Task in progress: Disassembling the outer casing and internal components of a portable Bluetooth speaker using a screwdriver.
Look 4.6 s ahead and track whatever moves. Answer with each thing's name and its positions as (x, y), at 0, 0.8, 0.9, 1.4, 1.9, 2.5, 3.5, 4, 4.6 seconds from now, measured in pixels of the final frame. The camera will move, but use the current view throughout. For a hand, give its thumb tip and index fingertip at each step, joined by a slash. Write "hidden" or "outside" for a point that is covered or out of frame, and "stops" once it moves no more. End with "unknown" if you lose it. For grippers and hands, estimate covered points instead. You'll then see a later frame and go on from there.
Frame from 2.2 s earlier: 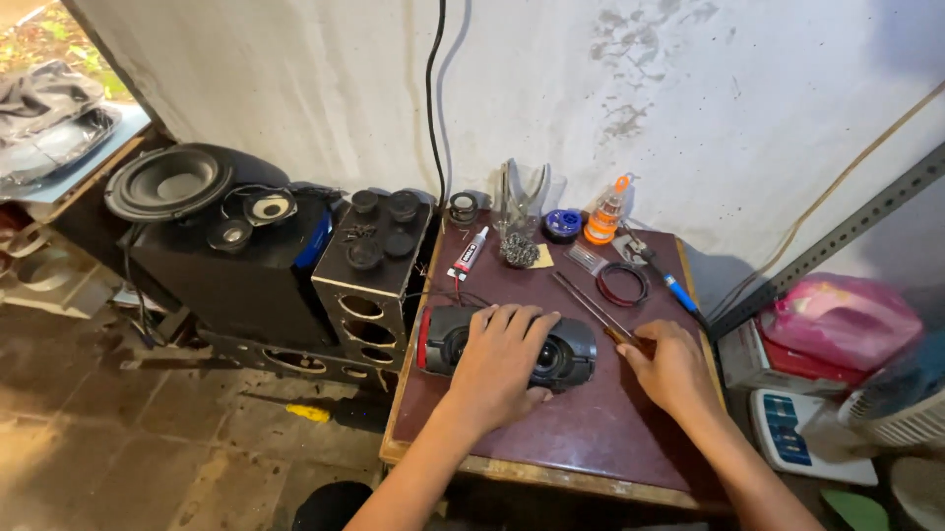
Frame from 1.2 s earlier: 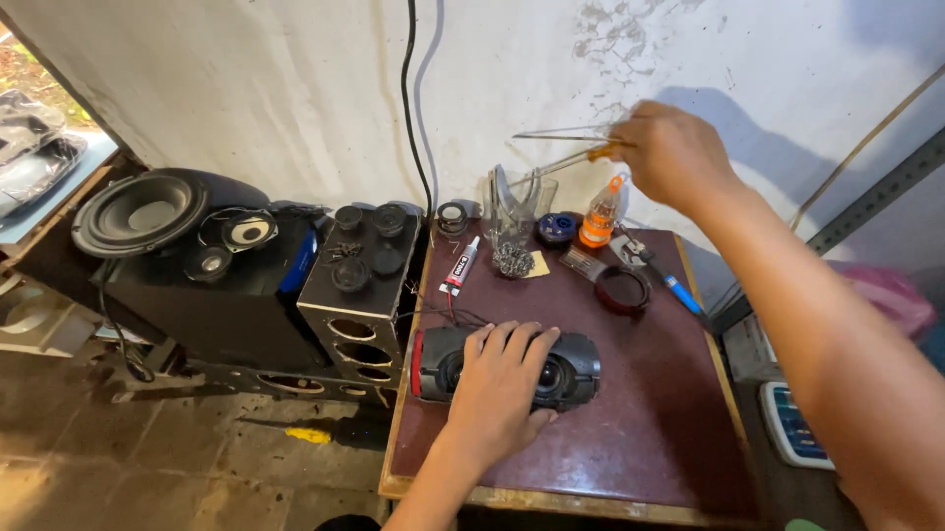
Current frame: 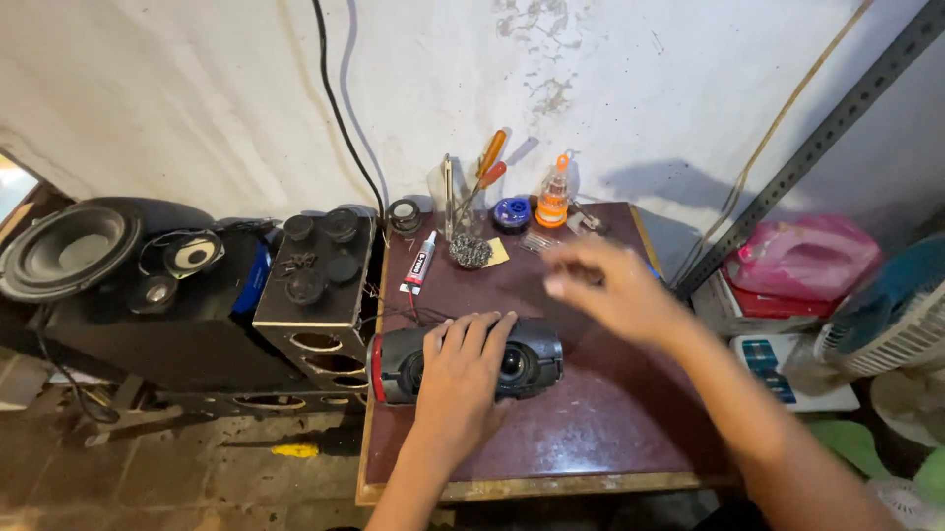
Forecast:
black cylindrical Bluetooth speaker: (467, 361) (517, 356) (523, 355) (508, 330) (488, 356) (507, 354) (461, 374) (463, 370) (468, 370)
red and gray speaker end ring: (376, 369) (417, 356) (423, 354) (425, 294) (488, 288) (548, 322) (569, 327) (577, 319) (619, 290)
left hand: (509, 404)/(510, 316) (507, 416)/(446, 302) (471, 394)/(376, 315) (490, 368)/(466, 320) (534, 374)/(461, 312) (537, 409)/(486, 318) (498, 414)/(491, 321) (506, 415)/(500, 316) (508, 418)/(506, 316)
right hand: (553, 286)/(544, 262) (558, 393)/(585, 312) (582, 381)/(589, 315) (614, 355)/(573, 336) (571, 363)/(568, 327) (572, 375)/(568, 333) (577, 334)/(575, 328) (594, 337)/(593, 314) (628, 291)/(621, 273)

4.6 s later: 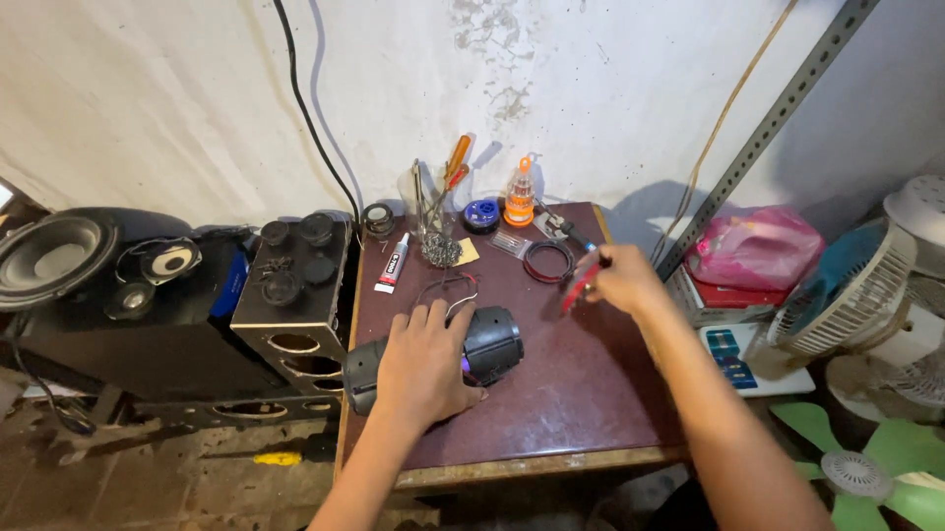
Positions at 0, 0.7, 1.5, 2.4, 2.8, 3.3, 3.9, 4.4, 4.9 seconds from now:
black cylindrical Bluetooth speaker: (436, 358) (435, 359) (443, 361) (459, 353) (496, 331) (509, 336) (525, 347) (545, 365) (541, 364)
red and gray speaker end ring: (580, 282) (550, 253) (535, 274) (529, 258) stops
round black rubber passive radiator: hidden hidden hidden hidden hidden (426, 352) (494, 363) (534, 393) (526, 394)
left hand: (474, 401)/(469, 306) (477, 402)/(469, 308) (480, 407)/(479, 311) (374, 367)/(368, 331) (426, 357)/(406, 305) (443, 388)/(413, 324) (512, 422)/(444, 327) (552, 449)/(509, 378) (545, 443)/(511, 368)
right hand: (587, 282)/(581, 266) (572, 233)/(574, 251) (558, 299)/(551, 287) (530, 372)/(531, 308) (560, 356)/(572, 286) (572, 365)/(573, 288) (562, 367)/(568, 290) (568, 361)/(575, 294) (566, 355)/(578, 289)

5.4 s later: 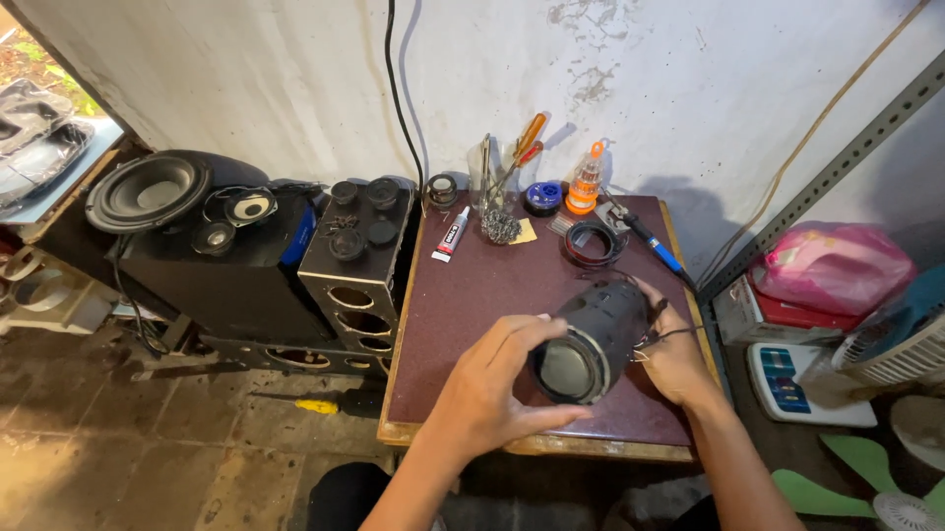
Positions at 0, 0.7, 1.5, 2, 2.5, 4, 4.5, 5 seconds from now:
black cylindrical Bluetooth speaker: (591, 341) (592, 318) (584, 315) (572, 309) (569, 308) (546, 309) stops
round black rubber passive radiator: (567, 369) (514, 332) (506, 322) (487, 317) (473, 335) (548, 295) (534, 302) (533, 306)
left hand: (591, 416)/(561, 328) (527, 370)/(517, 316) (499, 321)/(501, 318) (475, 330)/(475, 327) (458, 340)/(448, 343) (523, 292)/(520, 282) (504, 284)/(521, 266) (503, 289)/(510, 259)
right hand: (620, 337)/(643, 274) (650, 323)/(662, 272) (652, 319)/(667, 273) (649, 323)/(663, 274) (643, 314)/(651, 288) (561, 280)/(559, 269) (558, 273)/(549, 286) (553, 277)/(546, 293)

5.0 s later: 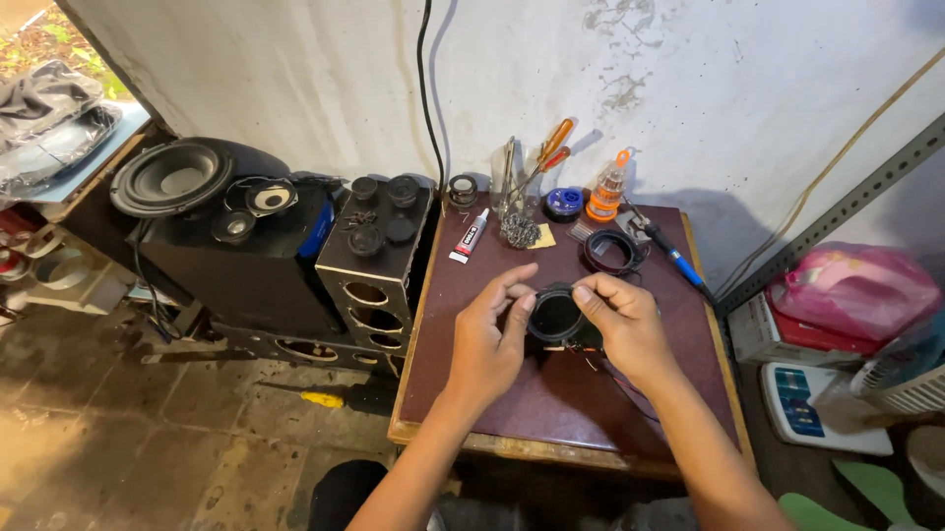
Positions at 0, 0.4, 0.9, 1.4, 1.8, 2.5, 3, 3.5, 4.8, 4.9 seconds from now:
round black rubber passive radiator: (555, 314) (554, 317) (566, 325) (537, 362) (529, 351) (498, 332) (533, 356) (532, 342) (558, 336) (566, 330)
left hand: (526, 296)/(535, 265) (545, 311)/(541, 266) (554, 316)/(553, 271) (532, 338)/(525, 355) (521, 326)/(520, 346) (463, 303)/(480, 326) (536, 332)/(536, 346) (538, 329)/(534, 338) (549, 339)/(542, 337) (559, 347)/(550, 368)
right hand: (576, 286)/(568, 301) (581, 306)/(572, 293) (598, 305)/(583, 295) (545, 339)/(548, 362) (557, 329)/(554, 356) (544, 370)/(533, 367) (550, 338)/(569, 368) (561, 341)/(550, 335) (570, 354)/(572, 384) (579, 346)/(593, 387)

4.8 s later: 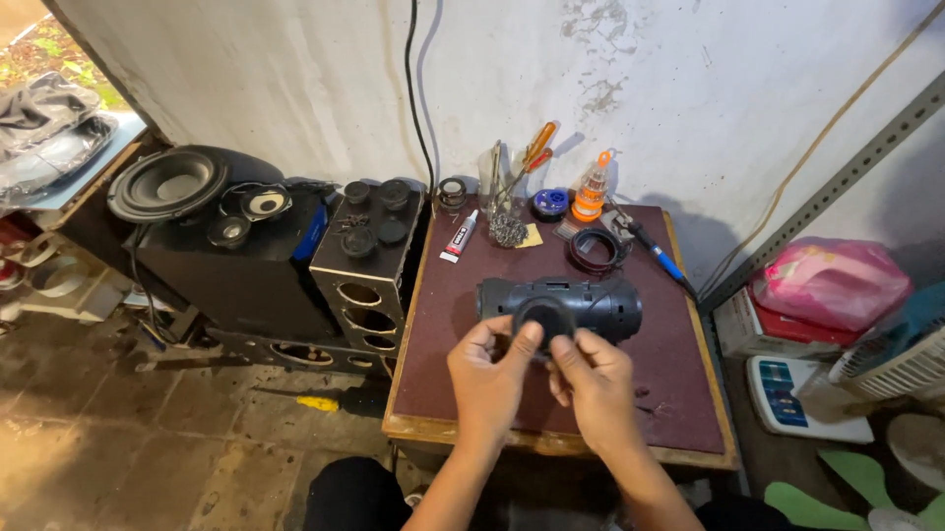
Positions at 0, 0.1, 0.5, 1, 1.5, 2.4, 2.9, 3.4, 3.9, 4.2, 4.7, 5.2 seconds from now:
black cylindrical Bluetooth speaker: (561, 308) (561, 308) (561, 308) (561, 308) (561, 306) (561, 338) (571, 344) (560, 338) (554, 330) (548, 328) (547, 325) (541, 330)
round black rubber passive radiator: (543, 324) (550, 319) (478, 305) (453, 300) stops
left hand: (535, 327)/(528, 326) (544, 335)/(536, 355) (453, 312)/(466, 331) (431, 289)/(421, 289) (505, 316)/(483, 265) (544, 368)/(527, 292) (544, 373)/(533, 294) (519, 361)/(512, 295) (522, 333)/(497, 295) (524, 329)/(494, 296) (503, 324)/(496, 297) (503, 333)/(497, 297)
right hand: (555, 341)/(557, 370) (563, 334)/(577, 372) (588, 342)/(563, 355) (648, 332)/(659, 310) (614, 341)/(630, 266) (563, 401)/(595, 297) (579, 415)/(611, 320) (589, 409)/(611, 332) (603, 391)/(633, 331) (626, 364)/(634, 362) (632, 353)/(636, 356) (633, 346)/(637, 353)

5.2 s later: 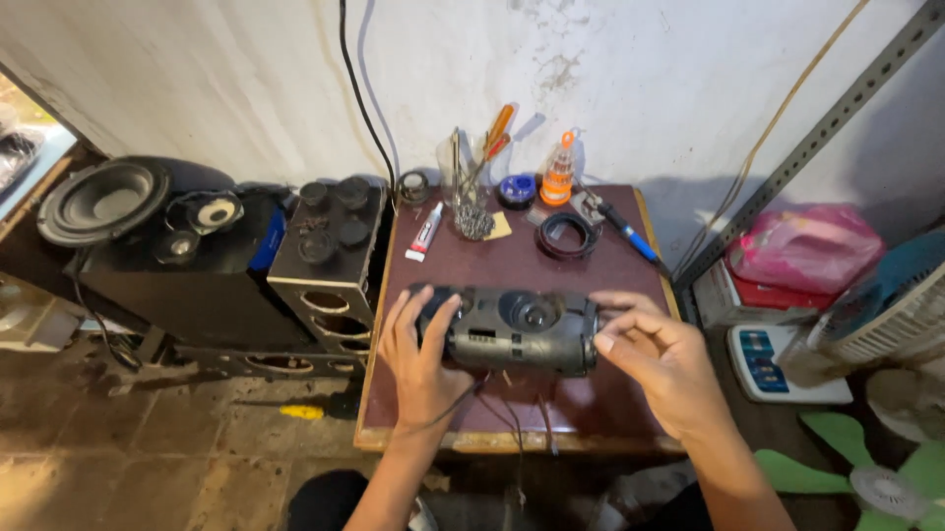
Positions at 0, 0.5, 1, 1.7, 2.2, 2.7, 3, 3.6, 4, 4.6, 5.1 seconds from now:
black cylindrical Bluetooth speaker: (505, 330) (496, 342) (487, 344) (488, 342) (490, 333) (491, 337) (491, 334) (490, 336) (490, 336) (533, 326) (516, 354)
slim metal utility knife: (455, 153) (455, 153) (469, 143) (489, 127) (632, 254) (623, 320) (604, 324) (598, 319) (616, 327) (627, 340) (608, 359)
left hand: (469, 335)/(456, 300) (459, 376)/(451, 321) (444, 371)/(452, 325) (450, 378)/(451, 322) (455, 378)/(451, 304) (460, 382)/(427, 298) (452, 377)/(408, 298) (373, 450)/(342, 346) (535, 406)/(523, 284) (545, 380)/(549, 285) (560, 407)/(499, 311)
right hand: (600, 341)/(605, 347) (507, 175)/(515, 171) (465, 139)/(453, 147) (497, 95)/(502, 101) (653, 289)/(647, 265) (619, 345)/(600, 320) (608, 349)/(589, 334) (610, 343)/(601, 365) (614, 346)/(602, 332) (625, 358)/(618, 337) (622, 377)/(598, 345)

